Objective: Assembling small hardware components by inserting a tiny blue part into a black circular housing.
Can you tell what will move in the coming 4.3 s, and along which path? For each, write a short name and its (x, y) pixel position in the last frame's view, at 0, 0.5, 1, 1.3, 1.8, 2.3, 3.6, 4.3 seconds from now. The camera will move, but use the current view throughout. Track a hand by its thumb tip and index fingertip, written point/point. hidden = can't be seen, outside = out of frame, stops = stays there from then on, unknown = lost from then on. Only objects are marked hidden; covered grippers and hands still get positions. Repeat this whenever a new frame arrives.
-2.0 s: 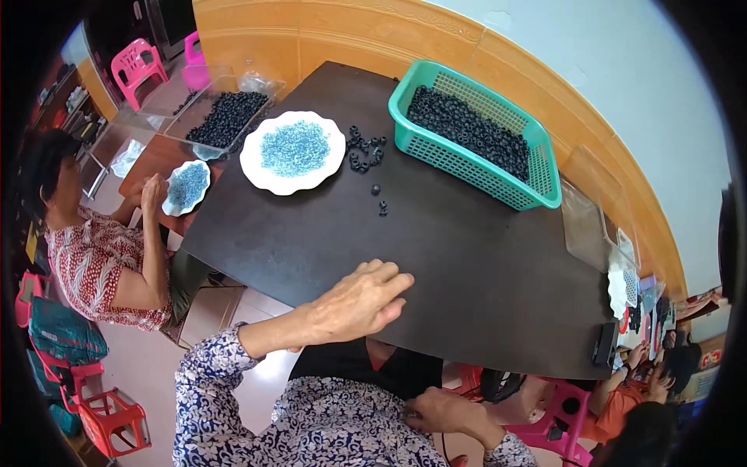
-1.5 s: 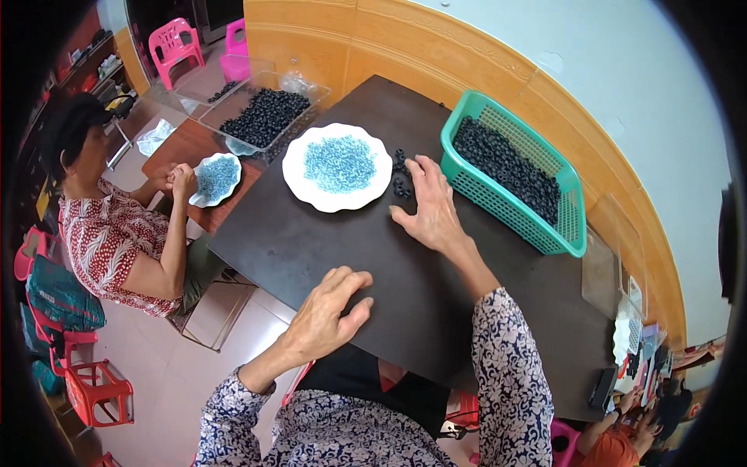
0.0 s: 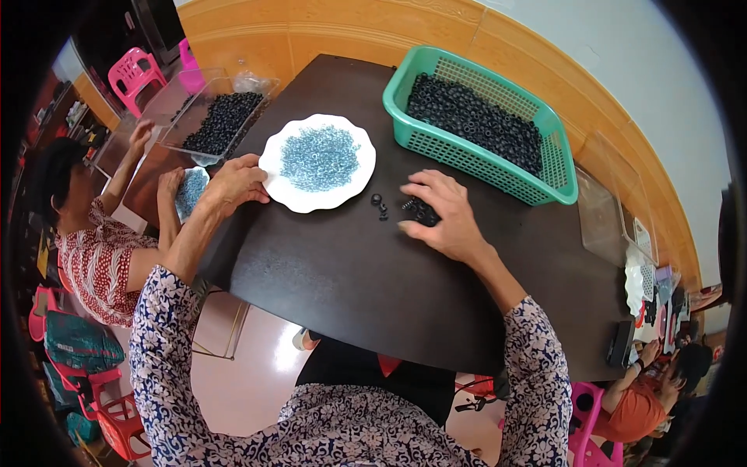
green plastic basket of black housings: (479, 124) (479, 124) (479, 124) (479, 124) (469, 122) (490, 103) (488, 110) (488, 113)
white scalloped plate of blue parts: (317, 162) (341, 169) (352, 172) stops
bunch of black circular housings: (420, 211) (438, 214) (453, 222) stops
left hand: (267, 173)/(272, 171) (284, 174)/(291, 172) (289, 173)/(288, 167) (351, 78)/(337, 94) (393, 89)/(393, 82) (406, 69)/(410, 60) (406, 81)/(400, 86) (409, 90)/(401, 92)
right hand: (409, 223)/(409, 192) (427, 215)/(425, 206) (462, 216)/(465, 212) (580, 182)/(576, 183) (546, 158)/(547, 162) (568, 145)/(567, 148) (555, 161)/(548, 167) (552, 168)/(552, 169)

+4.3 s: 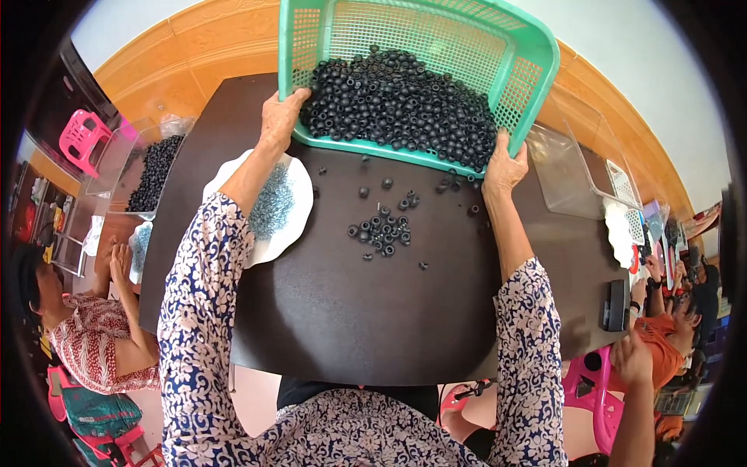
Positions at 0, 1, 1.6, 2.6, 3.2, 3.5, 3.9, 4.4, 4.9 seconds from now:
green plastic basket of black housings: (409, 84) (403, 83) (395, 70) stops
left hand: (307, 90)/(304, 93) (298, 93)/(292, 90) (279, 105)/(283, 100) (369, 302)/(373, 291) (373, 314)/(376, 300) (379, 317)/(380, 296) stops
right hand: (501, 129)/(504, 130) (492, 127)/(505, 129) (499, 164)/(497, 161) (418, 170)/(409, 157) (308, 159)/(300, 157) (295, 162)/(294, 157) (297, 162)/(300, 159) (276, 178)/(266, 175) (274, 162)/(272, 160)

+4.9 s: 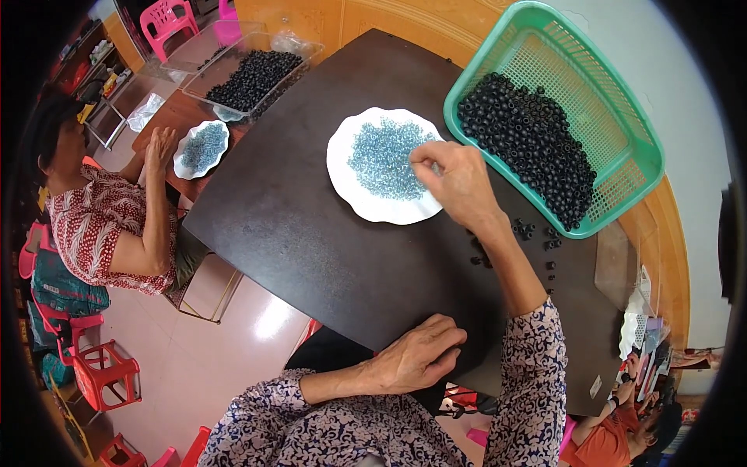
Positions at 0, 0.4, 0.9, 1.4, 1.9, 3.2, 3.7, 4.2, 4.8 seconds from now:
right hand: (421, 166)/(418, 162) (420, 184)/(417, 181) (399, 194)/(400, 191) (414, 192)/(413, 188) (409, 189)/(407, 187) (402, 196)/(399, 185) (402, 200)/(402, 193) (437, 208)/(438, 201) (465, 228)/(467, 222)

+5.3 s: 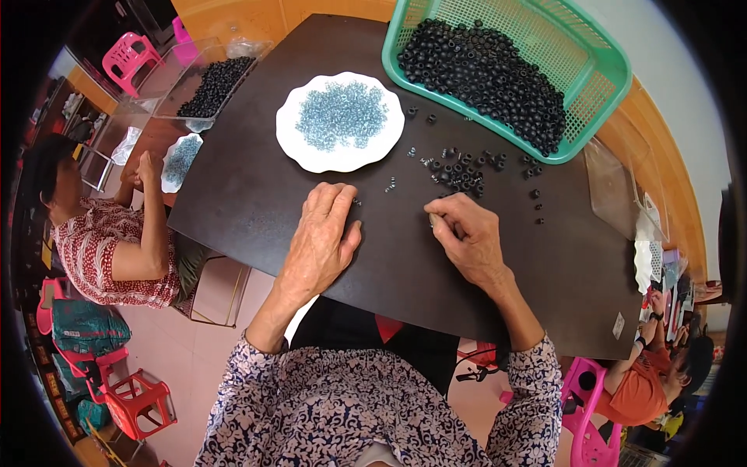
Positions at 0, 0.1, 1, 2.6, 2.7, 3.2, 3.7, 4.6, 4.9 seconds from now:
tiny blue part: (432, 223) hidden hidden (474, 278) (474, 278) (474, 278) hidden hidden hidden
left hand: (352, 224)/(352, 191) (353, 224)/(353, 192) (396, 221)/(398, 213) (457, 271)/(470, 260) (459, 274)/(471, 262) (459, 296)/(472, 269) (455, 290)/(462, 269) stops
right hand: (438, 218)/(433, 208) (436, 222)/(432, 212) (421, 208)/(423, 202) (556, 194)/(551, 187) (552, 207)/(546, 202) (505, 284)/(506, 268) (497, 279)/(496, 270) (504, 171)/(505, 157) (506, 160)/(507, 149)

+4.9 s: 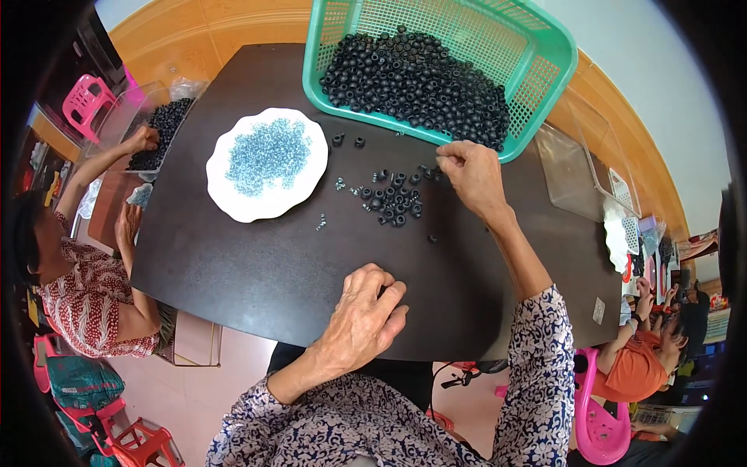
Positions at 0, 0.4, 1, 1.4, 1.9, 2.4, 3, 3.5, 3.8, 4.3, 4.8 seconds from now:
black circular housing: hidden hidden hidden (416, 176) (421, 177) (379, 254) (375, 256) (382, 257) (383, 257) (367, 261) (372, 259)
left hand: (399, 311)/(402, 289) (400, 312)/(403, 290) (400, 312)/(403, 290) (398, 311)/(401, 288) (394, 303)/(397, 283) (367, 251)/(389, 240) (377, 266)/(381, 248) (379, 261)/(385, 252) (371, 255)/(383, 252) (359, 260)/(372, 259) (360, 256)/(376, 256)
right hand: (442, 162)/(442, 151) (436, 152)/(431, 146) (433, 142)/(428, 138) (427, 173)/(419, 163) (425, 186)/(419, 173) (391, 255)/(384, 242) (394, 260)/(381, 244) (386, 266)/(381, 246) (384, 267)/(381, 246) (421, 233)/(411, 221) (413, 216)/(400, 214)

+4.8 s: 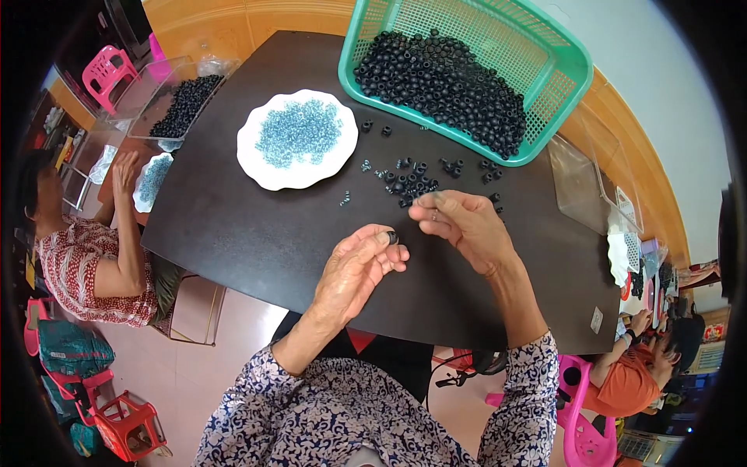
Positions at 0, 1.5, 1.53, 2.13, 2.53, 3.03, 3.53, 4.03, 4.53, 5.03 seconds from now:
black circular housing: (392, 237) (394, 230) (392, 230) (392, 228) (412, 226) (396, 235) (398, 243) stops
tiny blue part: (434, 215) hidden hidden hidden hidden hidden (404, 233) (400, 239) hidden hidden
left hand: (381, 232)/(396, 234) (379, 227)/(393, 229) (379, 228)/(393, 229) (373, 227)/(392, 222) (399, 230)/(412, 226) (383, 238)/(397, 228) (385, 243)/(405, 238) (385, 243)/(403, 241) stops
right hand: (435, 200)/(421, 199) (402, 221)/(403, 185) (401, 223)/(403, 186) (406, 224)/(396, 205) (421, 225)/(415, 217) (406, 234)/(404, 219) (414, 232)/(410, 214) (406, 239)/(397, 224) (403, 243)/(394, 236) (404, 243)/(400, 229)

